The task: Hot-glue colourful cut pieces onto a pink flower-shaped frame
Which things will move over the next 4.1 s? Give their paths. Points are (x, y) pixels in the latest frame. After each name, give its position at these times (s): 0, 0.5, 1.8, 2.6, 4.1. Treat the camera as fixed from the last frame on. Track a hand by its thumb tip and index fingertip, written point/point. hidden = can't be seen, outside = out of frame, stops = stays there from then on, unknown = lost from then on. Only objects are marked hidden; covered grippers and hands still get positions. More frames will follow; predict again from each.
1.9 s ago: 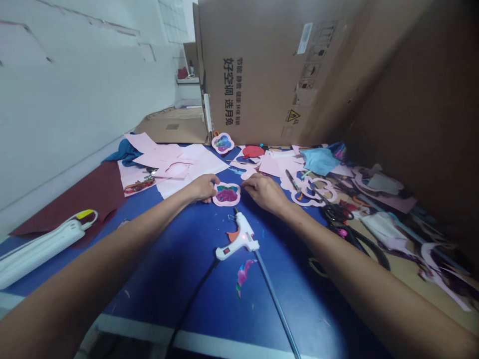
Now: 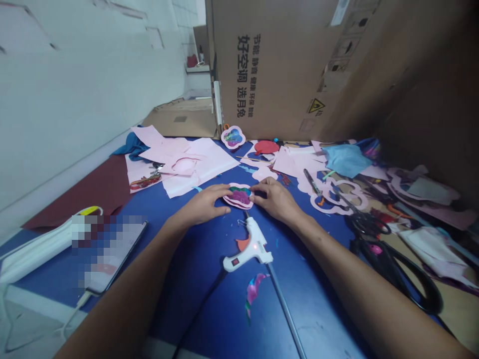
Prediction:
left hand: (229, 211)/(235, 194) (231, 212)/(235, 196) (230, 208)/(234, 199) (230, 206)/(234, 196) (229, 191)/(225, 184)
right hand: (251, 196)/(248, 191) (253, 193)/(249, 185) (254, 186)/(246, 182) (252, 187)/(254, 194) (243, 184)/(253, 192)

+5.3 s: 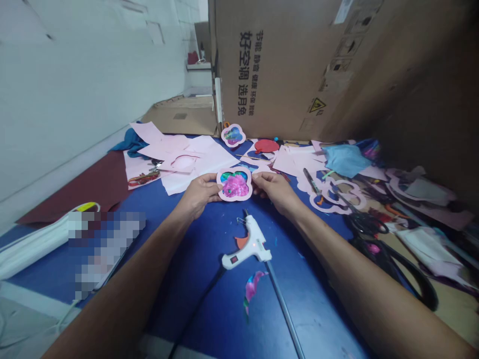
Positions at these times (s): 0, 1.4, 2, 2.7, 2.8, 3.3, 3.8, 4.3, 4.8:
left hand: (226, 186)/(224, 179) (226, 184)/(224, 187) (228, 184)/(222, 190) (230, 183)/(223, 189) (231, 183)/(224, 189) (232, 183)/(226, 189) (238, 193)/(235, 190) stops

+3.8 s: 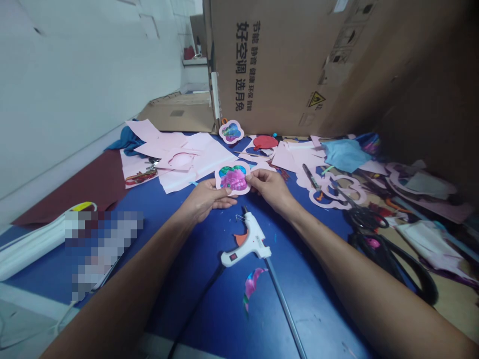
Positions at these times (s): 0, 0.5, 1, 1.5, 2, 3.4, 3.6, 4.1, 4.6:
pink flower frame with magenta and teal fabric: (233, 178) (233, 178) (233, 177) (233, 178) (229, 180) (235, 187) (237, 188) stops
left hand: (236, 190)/(233, 187) (234, 187)/(233, 187) (235, 189)/(233, 186) (232, 182)/(230, 184) (228, 174)/(224, 176) (228, 185)/(234, 181) (232, 190)/(241, 185) (234, 195)/(244, 191) (233, 195)/(241, 191)
right hand: (243, 175)/(249, 184) (244, 176)/(249, 184) (245, 176)/(249, 184) (242, 177)/(249, 184) (240, 176)/(247, 186) (246, 183)/(249, 191) (248, 185)/(249, 191) stops

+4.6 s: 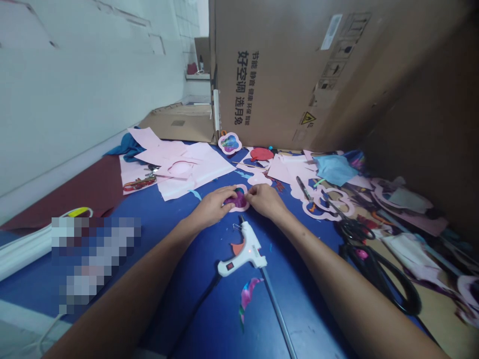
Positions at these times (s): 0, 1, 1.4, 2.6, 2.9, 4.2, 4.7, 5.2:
left hand: (230, 205)/(239, 200) (231, 204)/(241, 201) (234, 205)/(244, 196) (236, 206)/(246, 196) (236, 206)/(246, 198) (236, 207)/(245, 197) (222, 206)/(229, 193) (223, 209)/(228, 196)
right hand: (248, 197)/(246, 200) (258, 201)/(242, 196) (258, 202)/(243, 199) (249, 196)/(246, 186) (249, 196)/(246, 187) (247, 208)/(240, 195) (247, 208)/(241, 195) unknown

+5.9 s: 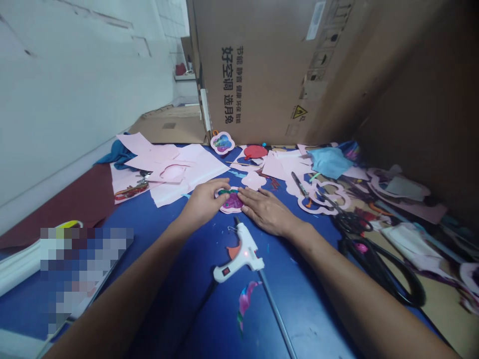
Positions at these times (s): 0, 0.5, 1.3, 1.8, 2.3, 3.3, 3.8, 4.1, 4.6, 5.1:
left hand: (227, 194)/(233, 190) (237, 204)/(237, 204) (239, 206)/(238, 205) (237, 207)/(240, 205) (239, 207)/(245, 202) (239, 206)/(244, 196) (239, 206)/(245, 203) stops
right hand: (242, 209)/(235, 196) (243, 208)/(236, 195) (242, 209)/(235, 196) (250, 200)/(240, 190) (259, 198)/(245, 197) (258, 203)/(240, 199) (263, 197)/(244, 192) (262, 197)/(245, 194) (262, 198)/(248, 199) (262, 196)/(245, 197)

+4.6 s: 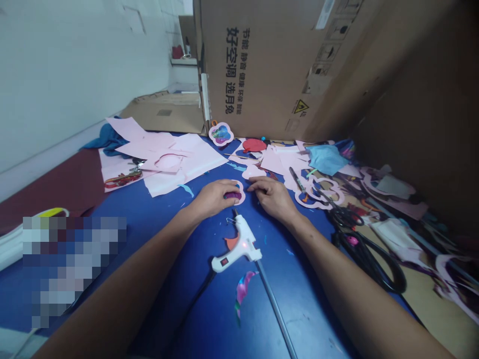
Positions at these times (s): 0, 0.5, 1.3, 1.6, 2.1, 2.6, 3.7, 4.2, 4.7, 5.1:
white hot glue gun: (242, 242) (242, 242) (242, 242) (242, 242) (242, 242) (242, 242) (242, 242) (242, 242) (244, 241) (263, 248)
right hand: (259, 192)/(245, 192) (259, 189)/(242, 190) (258, 203)/(240, 197) (257, 198)/(240, 188) (250, 189)/(238, 183) (256, 192)/(238, 185) unknown

